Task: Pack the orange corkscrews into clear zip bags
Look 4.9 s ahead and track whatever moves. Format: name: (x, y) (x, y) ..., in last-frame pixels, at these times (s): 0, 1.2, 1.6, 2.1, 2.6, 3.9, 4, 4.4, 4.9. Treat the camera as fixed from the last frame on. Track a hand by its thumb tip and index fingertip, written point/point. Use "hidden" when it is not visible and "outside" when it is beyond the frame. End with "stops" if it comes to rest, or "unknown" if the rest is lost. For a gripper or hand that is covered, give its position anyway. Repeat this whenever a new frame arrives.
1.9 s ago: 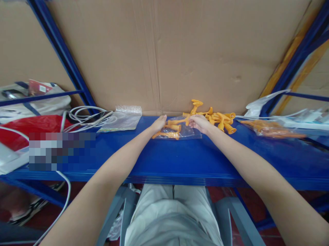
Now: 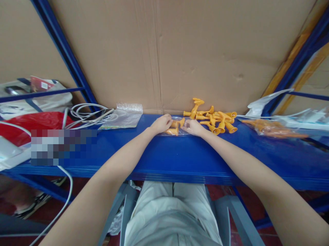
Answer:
orange corkscrew: (177, 122) (172, 122) (168, 120) (168, 120) (168, 120) (168, 120) (167, 120) (166, 120) hidden
orange corkscrew: (208, 124) (208, 124) (208, 125) (207, 125) (204, 127) (189, 122) (187, 122) (183, 121) (181, 121)
left hand: (172, 121)/(172, 124) (169, 121)/(168, 122) (161, 119)/(160, 121) (161, 119)/(160, 121) (161, 118)/(160, 121) (158, 117)/(158, 117) (156, 117)/(155, 115) (159, 118)/(157, 117) (162, 117)/(162, 117)
right hand: (180, 128)/(186, 129) (181, 123)/(177, 121) (200, 120)/(200, 119) (204, 123)/(204, 119) (203, 125)/(200, 124) (195, 122)/(193, 123) (193, 123)/(191, 125) (189, 122)/(187, 123) (190, 122)/(187, 124)

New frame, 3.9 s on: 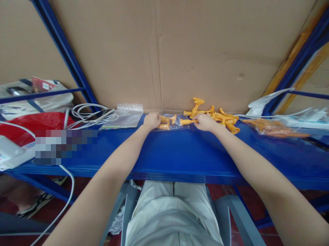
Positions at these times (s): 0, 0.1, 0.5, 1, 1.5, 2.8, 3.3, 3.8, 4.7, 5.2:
orange corkscrew: (189, 122) (188, 122) (184, 121) (181, 121) (180, 121) (175, 123) (172, 122) (168, 121) stops
orange corkscrew: hidden hidden hidden hidden hidden (220, 126) (217, 126) (213, 126) (197, 118) (198, 106)
left hand: (158, 117)/(158, 117) (157, 117)/(155, 115) (160, 118)/(157, 117) (163, 117)/(162, 117) (163, 117)/(162, 118) (165, 117)/(161, 117) (163, 117)/(160, 118) (157, 116)/(154, 118) stops
right hand: (196, 122)/(193, 123) (194, 123)/(192, 124) (189, 122)/(187, 123) (190, 122)/(187, 123) (188, 121)/(188, 123) (185, 125)/(193, 128) (199, 116)/(198, 118) (209, 120)/(208, 122) (202, 119)/(201, 119) (201, 110)/(200, 109)

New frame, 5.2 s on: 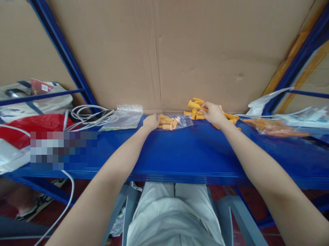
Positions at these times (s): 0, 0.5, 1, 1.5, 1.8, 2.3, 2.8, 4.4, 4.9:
clear zip bag with colorful header: (173, 122) (175, 124) (176, 125) (177, 124) (180, 125) (181, 125) (181, 125) (176, 125) (175, 125)
orange corkscrew: (198, 107) (189, 123) (185, 123) (185, 123) (187, 124) (188, 125) (187, 123) (178, 125) (177, 125)
left hand: (159, 117)/(156, 119) (162, 118)/(160, 119) (163, 119)/(162, 120) (167, 118)/(165, 120) (175, 121)/(170, 117) (175, 121)/(171, 117) (174, 119)/(177, 120) (169, 117)/(166, 116) (169, 113)/(170, 115)
right hand: (201, 111)/(200, 109) (194, 124)/(192, 124) (190, 126)/(190, 125) (189, 124)/(188, 124) (190, 122)/(189, 121) (191, 123)/(194, 123) (193, 121)/(193, 120) (182, 124)/(183, 123) (183, 126)/(183, 124)

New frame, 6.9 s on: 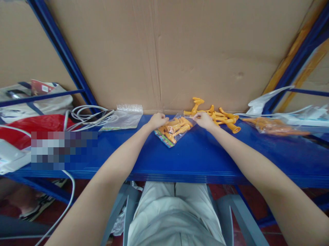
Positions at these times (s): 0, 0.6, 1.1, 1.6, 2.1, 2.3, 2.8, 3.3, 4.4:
clear zip bag with colorful header: (175, 129) (177, 134) (178, 132) (178, 134) (179, 135) (179, 134) (178, 137) (179, 137) (182, 135)
right hand: (191, 117)/(192, 119) (191, 121)/(191, 123) (191, 117)/(192, 116) (190, 119)/(191, 117) (189, 121)/(192, 119) (189, 121)/(193, 119) (188, 124)/(188, 122) (189, 124)/(189, 122) (195, 125)/(193, 123)

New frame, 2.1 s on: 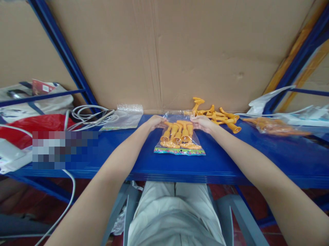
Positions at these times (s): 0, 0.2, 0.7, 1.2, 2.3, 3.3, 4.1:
left hand: (166, 119)/(168, 121) (165, 118)/(169, 121) (169, 123)/(169, 122) (166, 125)/(170, 121) (164, 122)/(169, 122) (170, 113)/(174, 118) (168, 117)/(172, 121)
right hand: (189, 121)/(192, 119) (190, 121)/(193, 119) (188, 124)/(188, 122) (190, 124)/(189, 122) (195, 124)/(193, 123) (185, 121)/(189, 122) (181, 124)/(179, 125)

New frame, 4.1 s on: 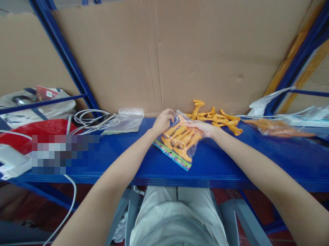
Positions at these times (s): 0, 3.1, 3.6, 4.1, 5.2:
clear zip bag with colorful header: (179, 139) (273, 123) (272, 123) (272, 123) (277, 123)
left hand: (168, 120)/(173, 124) (163, 125)/(167, 128) (163, 125)/(167, 128) (163, 125)/(167, 127) (143, 127)/(137, 120)
right hand: (182, 127)/(180, 128) (255, 113)/(278, 111) unknown

